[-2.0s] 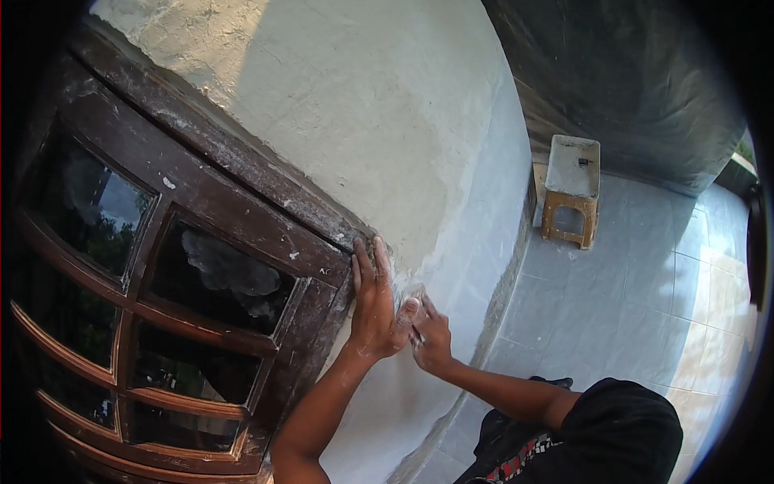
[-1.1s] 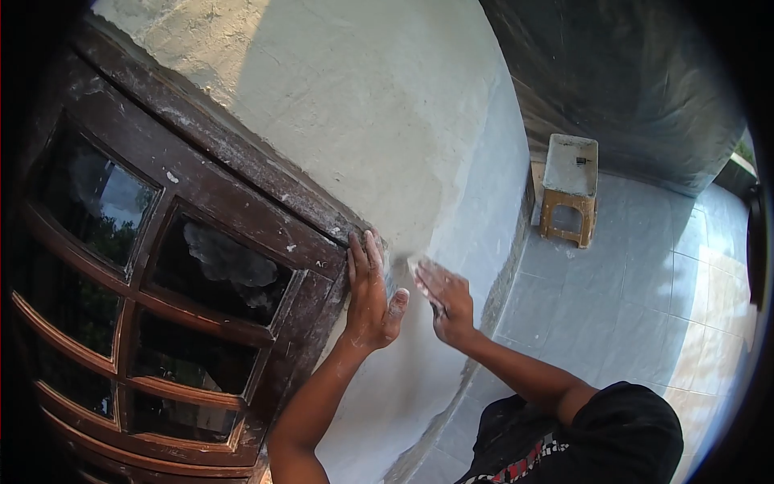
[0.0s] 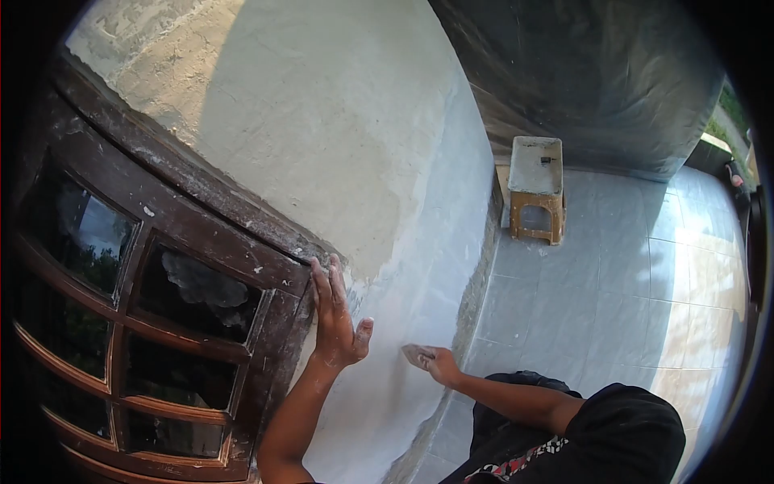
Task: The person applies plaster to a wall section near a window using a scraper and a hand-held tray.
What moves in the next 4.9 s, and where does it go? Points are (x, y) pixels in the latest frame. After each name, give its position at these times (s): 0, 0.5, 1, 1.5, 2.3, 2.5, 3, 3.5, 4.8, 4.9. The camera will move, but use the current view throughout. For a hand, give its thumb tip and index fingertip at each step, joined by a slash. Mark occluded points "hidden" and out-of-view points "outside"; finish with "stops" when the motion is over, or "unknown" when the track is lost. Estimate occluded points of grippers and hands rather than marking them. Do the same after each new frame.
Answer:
small plaster-covered scraper: (415, 355) (481, 236) (512, 200) (559, 186) (543, 146) (541, 152) (537, 157) stops
left hand: (371, 316)/(331, 266) (439, 290)/(408, 259) (487, 222)/(466, 213) (518, 198)/(502, 188) (530, 187)/(518, 182) stops
right hand: (418, 358)/(413, 346) (493, 232)/(485, 229) (519, 198)/(513, 194) (564, 187)/(561, 183) (545, 151)/(540, 146) (546, 156)/(539, 150) (541, 159)/(537, 155) (545, 162)/(540, 158) stops

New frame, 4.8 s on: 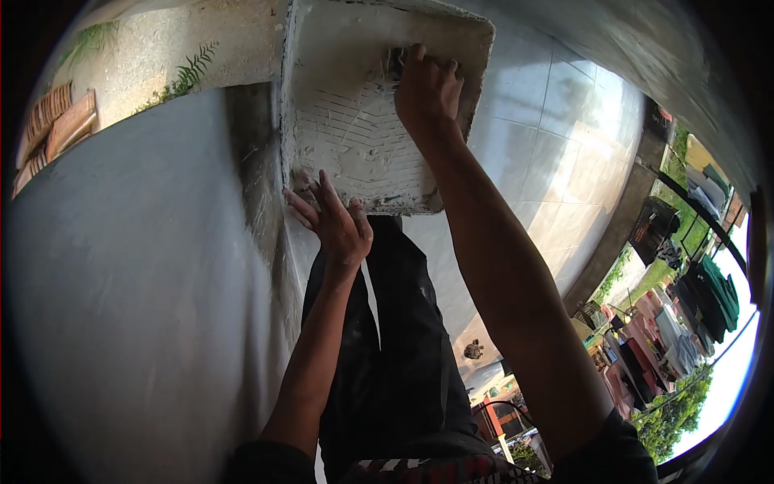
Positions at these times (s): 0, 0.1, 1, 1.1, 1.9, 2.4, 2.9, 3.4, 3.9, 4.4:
small plaster-covered scraper: (400, 64) (400, 63) (435, 56) (437, 58) (460, 75) (449, 81) (439, 87) (457, 63) (420, 74) (381, 107)
left hand: (357, 200)/(320, 173) (355, 198)/(320, 172) (358, 198)/(322, 172) (358, 199)/(321, 172) (370, 202)/(325, 168) stops
right hand: (409, 78)/(419, 56) (405, 87)/(417, 60) (456, 42)/(460, 27) (455, 42)/(457, 30) (471, 53)/(464, 30) (456, 63)/(442, 35) (455, 69)/(444, 40) (460, 32)/(458, 12) (435, 81)/(417, 56) (409, 116)/(382, 90)

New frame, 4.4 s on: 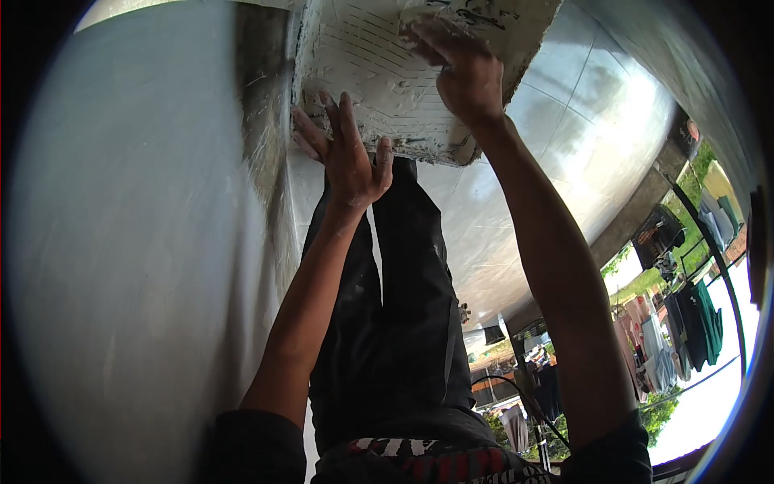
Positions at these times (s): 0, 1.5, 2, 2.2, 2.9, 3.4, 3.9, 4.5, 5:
small plaster-covered scraper: (423, 36) (449, 36) outside (409, 42) outside (407, 142) (434, 100) (579, 162) (512, 367)
rectangular plaster tray: (409, 60) (413, 61) (410, 70) (406, 73) (422, 68) (425, 67) (404, 64) (417, 40) (417, 40)
left hand: (393, 138)/(343, 95) (318, 132)/(306, 127) (310, 144)/(305, 124) (306, 142)/(306, 128) (328, 147)/(329, 141) (329, 156)/(330, 137) (306, 147)/(308, 135) (302, 145)/(267, 142) (370, 337)/(316, 311)
right hand: (454, 53)/(427, 18) (463, 52)/(442, 20) (481, 8)/outside (437, 58)/(401, 29) outside (435, 165)/(399, 128) (481, 112)/(471, 66) (607, 193)/(588, 148) (560, 362)/(535, 355)

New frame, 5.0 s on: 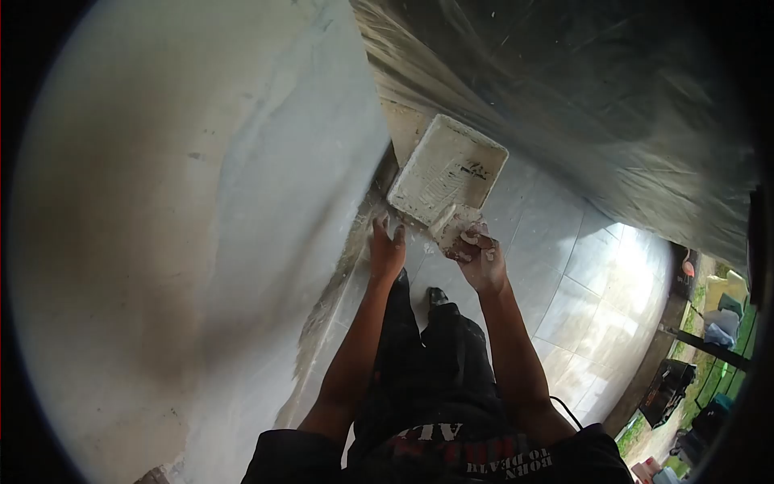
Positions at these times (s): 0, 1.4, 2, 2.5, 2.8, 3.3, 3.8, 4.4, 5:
small plaster-covered scraper: (457, 229) (186, 445) (183, 445) (184, 458) (177, 451) (190, 444) (182, 457) (189, 466) (181, 454)
left hand: (399, 227)/(383, 214) (180, 483)/(164, 482) (180, 478)/(162, 480) (178, 480)/(154, 477) stops
right hand: (481, 228)/(469, 227) (198, 447)/(179, 444) (190, 443)/(176, 447) (195, 456)/(179, 459) (191, 451)/(175, 455) (203, 444)/(188, 446) (195, 457)/(178, 461) (198, 465)/(182, 470) (193, 453)/(175, 459)

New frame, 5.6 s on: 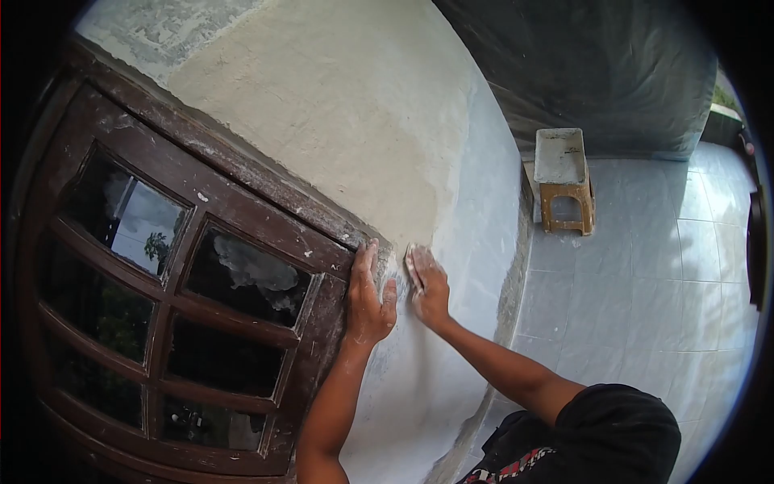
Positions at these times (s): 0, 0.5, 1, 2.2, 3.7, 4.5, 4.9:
small plaster-covered scraper: (412, 265) (424, 251) (427, 235) (403, 307) (396, 233) (414, 274) (409, 310)
right hand: (418, 275)/(412, 254) (430, 265)/(425, 240) (430, 248)/(426, 223) (401, 316)/(394, 294) (400, 243)/(393, 220) (427, 285)/(412, 271) (414, 320)/(400, 303)

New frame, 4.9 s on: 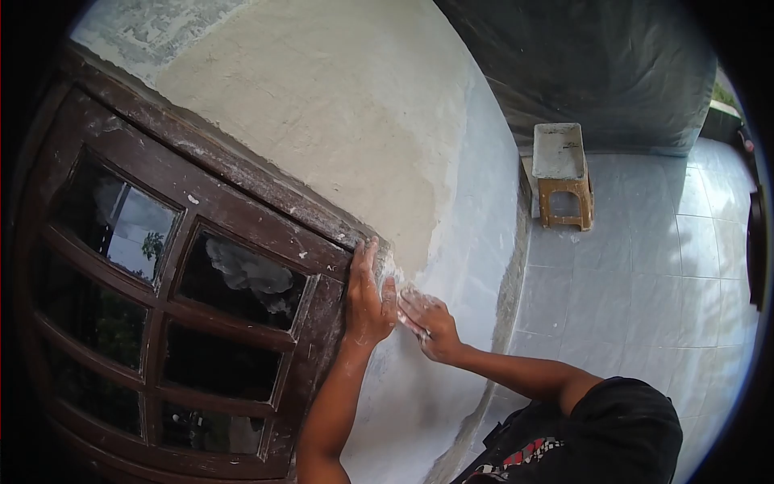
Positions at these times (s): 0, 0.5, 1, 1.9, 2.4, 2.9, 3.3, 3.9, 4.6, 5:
small plaster-covered scraper: (408, 310) (412, 275) (424, 231) (439, 280) (437, 302) (426, 238) (444, 261) (431, 324) (435, 312) (414, 266)
right hand: (413, 320)/(398, 303) (417, 287)/(407, 267) (430, 247)/(422, 222) (443, 290)/(434, 271) (440, 312)/(432, 291) (433, 256)/(428, 228) (453, 275)/(442, 248) (440, 329)/(430, 312) (445, 313)/(431, 305) (421, 280)/(410, 257)

